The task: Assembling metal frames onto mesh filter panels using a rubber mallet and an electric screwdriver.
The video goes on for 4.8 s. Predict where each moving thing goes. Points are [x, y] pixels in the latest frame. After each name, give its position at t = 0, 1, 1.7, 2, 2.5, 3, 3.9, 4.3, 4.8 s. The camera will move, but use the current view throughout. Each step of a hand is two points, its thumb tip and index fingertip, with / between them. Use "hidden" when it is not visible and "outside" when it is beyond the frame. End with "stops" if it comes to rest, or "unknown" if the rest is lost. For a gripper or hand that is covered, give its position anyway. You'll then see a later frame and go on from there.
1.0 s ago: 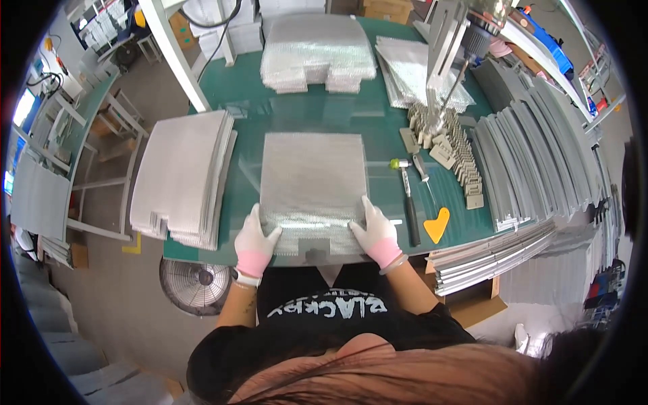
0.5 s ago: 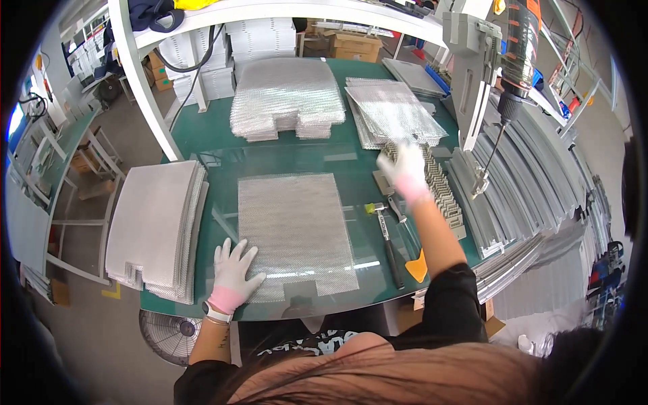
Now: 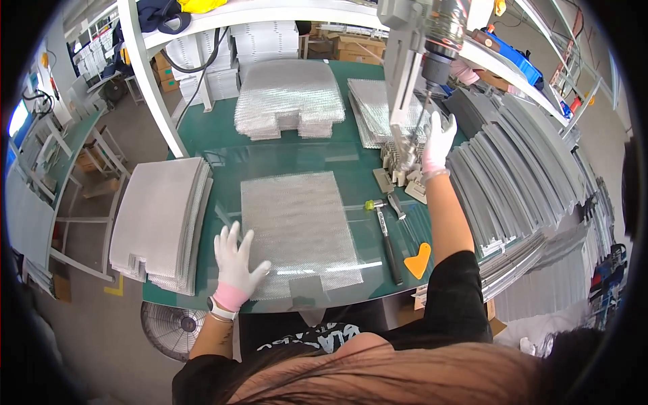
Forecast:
shiny coarse notched mesh sheet: [383, 107] [294, 227] [293, 232] [296, 232] [294, 231] [303, 254] stops
gray-beige plastic latch handle: [416, 189] [416, 189] [416, 189] [416, 189] [416, 189] [389, 237] [326, 323] [321, 320] [317, 319]
left hand: [265, 267]/[250, 239] [276, 273]/[251, 242] [275, 275]/[252, 246] [275, 275]/[253, 246] [275, 274]/[253, 244] [284, 295]/[270, 262] [298, 319]/[306, 318] [301, 321]/[309, 320] [309, 322]/[319, 319]
right hand: [426, 113]/[442, 112] [343, 264]/[359, 229] [341, 266]/[351, 238] [341, 266]/[350, 239] [340, 264]/[349, 240] [416, 198]/[421, 187] [334, 318]/[327, 319] [329, 317]/[327, 320] [341, 309]/[335, 315]

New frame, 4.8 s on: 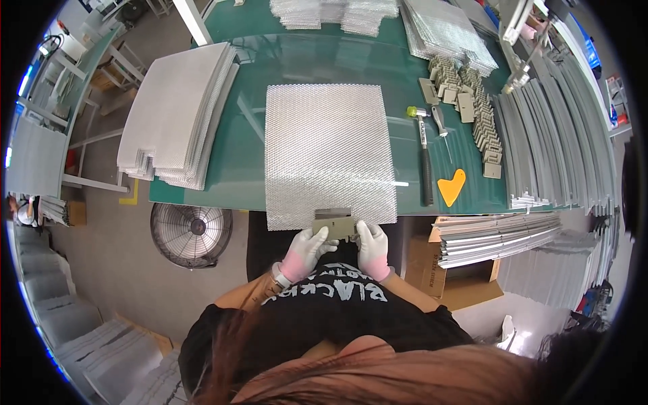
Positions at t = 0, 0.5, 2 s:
gray-beige plastic latch handle: [335, 228] [348, 224] [339, 210]
left hand: [326, 230]/[337, 229] [350, 201]/[356, 162] [260, 133]/[265, 120]
right hand: [361, 221]/[354, 228] [360, 223]/[342, 229] [378, 169]/[395, 163]

